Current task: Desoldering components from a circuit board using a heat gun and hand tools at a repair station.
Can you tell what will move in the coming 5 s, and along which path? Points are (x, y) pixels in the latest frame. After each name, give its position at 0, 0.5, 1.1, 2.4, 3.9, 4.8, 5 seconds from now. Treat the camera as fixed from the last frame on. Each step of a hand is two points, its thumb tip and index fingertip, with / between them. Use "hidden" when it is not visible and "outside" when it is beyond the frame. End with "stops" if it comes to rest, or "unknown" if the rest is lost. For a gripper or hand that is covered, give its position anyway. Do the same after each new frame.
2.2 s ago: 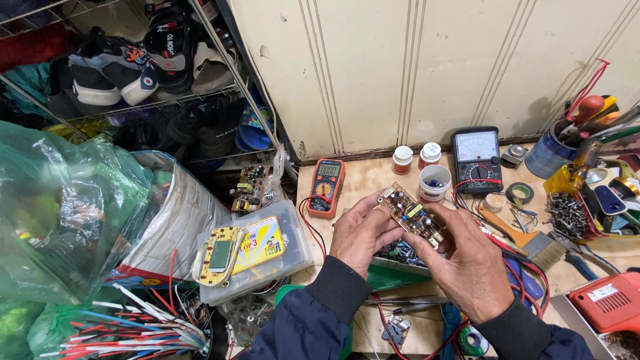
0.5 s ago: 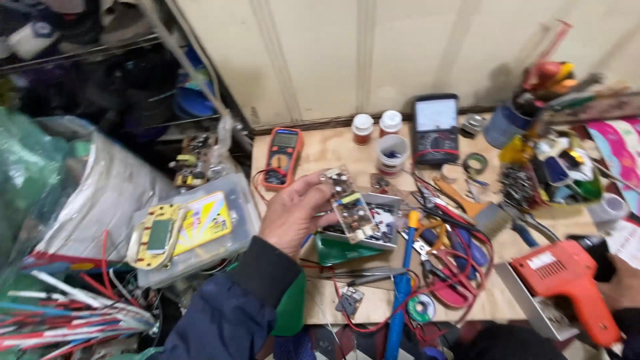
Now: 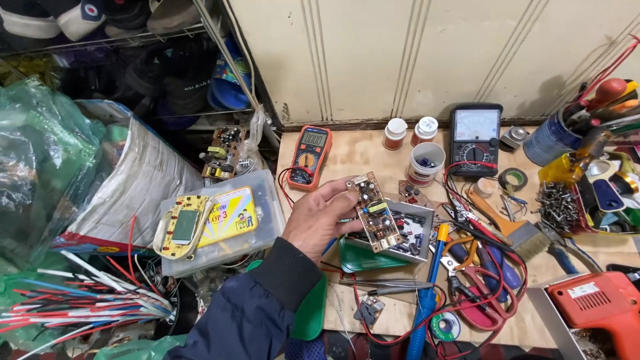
small brown circuit board with green underside: (375, 211) (389, 208) (378, 206) (378, 214) (419, 217) (402, 218) (405, 217)
orange soldering gun: (598, 305) (598, 305) (598, 305) (598, 305) (612, 310) outside outside
left hand: (358, 194)/(360, 180) (369, 197)/(373, 180) (355, 196)/(354, 173) (350, 189)/(350, 182) (404, 202)/(394, 191) (388, 208)/(377, 191) (388, 206)/(379, 192)

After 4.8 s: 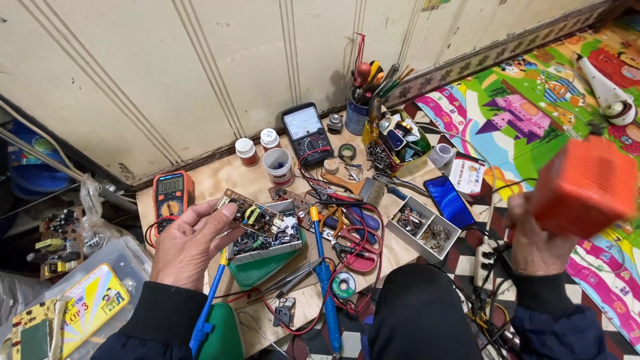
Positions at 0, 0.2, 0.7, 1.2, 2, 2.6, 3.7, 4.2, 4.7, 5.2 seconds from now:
small brown circuit board with green underside: (251, 214) (252, 212) (243, 224) (242, 230) (254, 231) (244, 232) (215, 220) (229, 220) (236, 215) (235, 215)
orange soldering gun: (580, 192) (570, 224) (444, 209) (434, 211) (426, 217) (404, 218) stops
left hand: (232, 211)/(223, 202) (230, 209)/(223, 202) (217, 216)/(220, 209) (219, 219)/(221, 213) (232, 216)/(234, 212) (215, 216)/(227, 211) (175, 218)/(192, 210) (192, 215)/(205, 210) (208, 206)/(213, 209) (201, 208)/(207, 214)
right hand: (517, 194)/(539, 179) (537, 228)/(506, 183) (447, 226)/(464, 221) (440, 230)/(463, 221) (419, 232)/(445, 235) (436, 227)/(455, 228) (203, 237)/(210, 197) (219, 240)/(221, 196) (225, 232)/(230, 189) (229, 238)/(227, 192)

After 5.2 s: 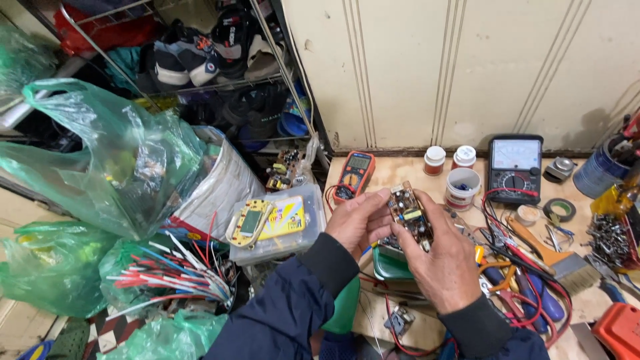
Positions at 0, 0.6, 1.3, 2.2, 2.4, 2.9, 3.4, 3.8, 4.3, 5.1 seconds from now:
small brown circuit board with green underside: (410, 215) (402, 212) (381, 230) (378, 232) (377, 231) (380, 234) stops
left hand: (386, 195)/(386, 201) (393, 203)/(387, 193) (381, 216)/(379, 207) (380, 218)/(379, 209) (379, 219)/(380, 212) (380, 217)/(382, 212) (381, 220)/(380, 216) stops
right hand: (398, 230)/(415, 192) (388, 228)/(411, 187) (391, 215)/(389, 200) (389, 218)/(387, 200) (389, 219)/(387, 203) (390, 219)/(388, 204) (390, 221)/(388, 206) stops

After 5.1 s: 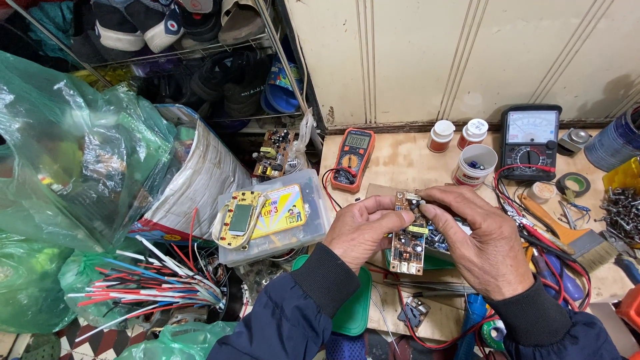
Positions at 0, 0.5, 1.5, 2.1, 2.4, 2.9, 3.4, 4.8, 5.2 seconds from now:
small brown circuit board with green underside: (409, 233) (410, 234) (409, 236) (410, 237) (407, 232) (400, 220) (404, 210) (427, 216) (425, 223)
left hand: (411, 215)/(406, 209) (410, 213)/(405, 210) (410, 212)/(413, 207) (411, 213)/(409, 209) (413, 216)/(405, 207) (403, 205)/(391, 194) (407, 203)/(389, 193) (399, 192)/(406, 195) (401, 198)/(403, 193)
right hand: (428, 212)/(421, 199) (434, 209)/(427, 197) (433, 211)/(428, 204) (432, 213)/(426, 205) (433, 211)/(425, 203) (415, 225)/(415, 190) (401, 239)/(409, 184) (443, 206)/(415, 183) (438, 210)/(414, 192)

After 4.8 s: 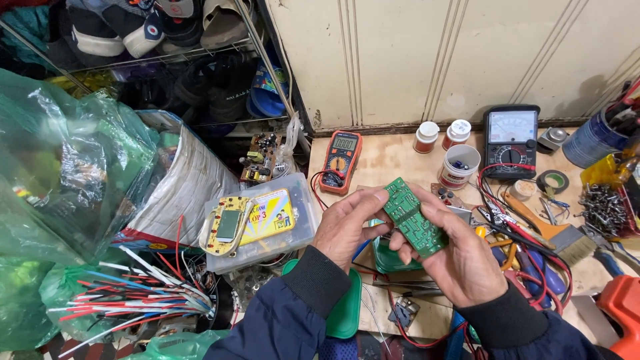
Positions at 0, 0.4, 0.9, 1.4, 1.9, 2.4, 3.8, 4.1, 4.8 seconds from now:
small brown circuit board with green underside: (412, 218) (410, 225) (405, 230) (401, 231) (404, 230) (405, 231) (408, 209) (393, 222) (413, 221)
left hand: (384, 195)/(391, 197) (386, 202)/(388, 196) (384, 211)/(387, 204) (387, 215)/(383, 203) (387, 216)/(386, 202) (386, 213)/(386, 199) (400, 209)/(407, 201) (382, 211)/(394, 198) (417, 233)/(400, 238)
right hand: (427, 209)/(400, 185) (421, 213)/(398, 195) (405, 221)/(392, 206) (398, 223)/(394, 206) (399, 223)/(397, 207) (403, 221)/(400, 203) (429, 259)/(454, 204) outside outside

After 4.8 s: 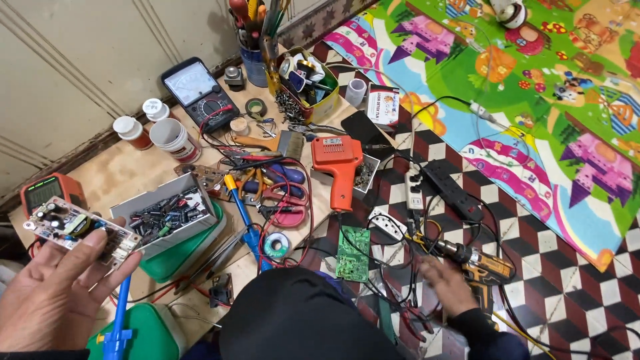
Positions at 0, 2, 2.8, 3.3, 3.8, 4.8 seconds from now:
small brown circuit board with green underside: (80, 230) outside outside outside outside outside
small orange-handled cutters: outside outside outside outside outside (296, 339)
left hand: (102, 236)/(76, 256) outside outside outside outside outside

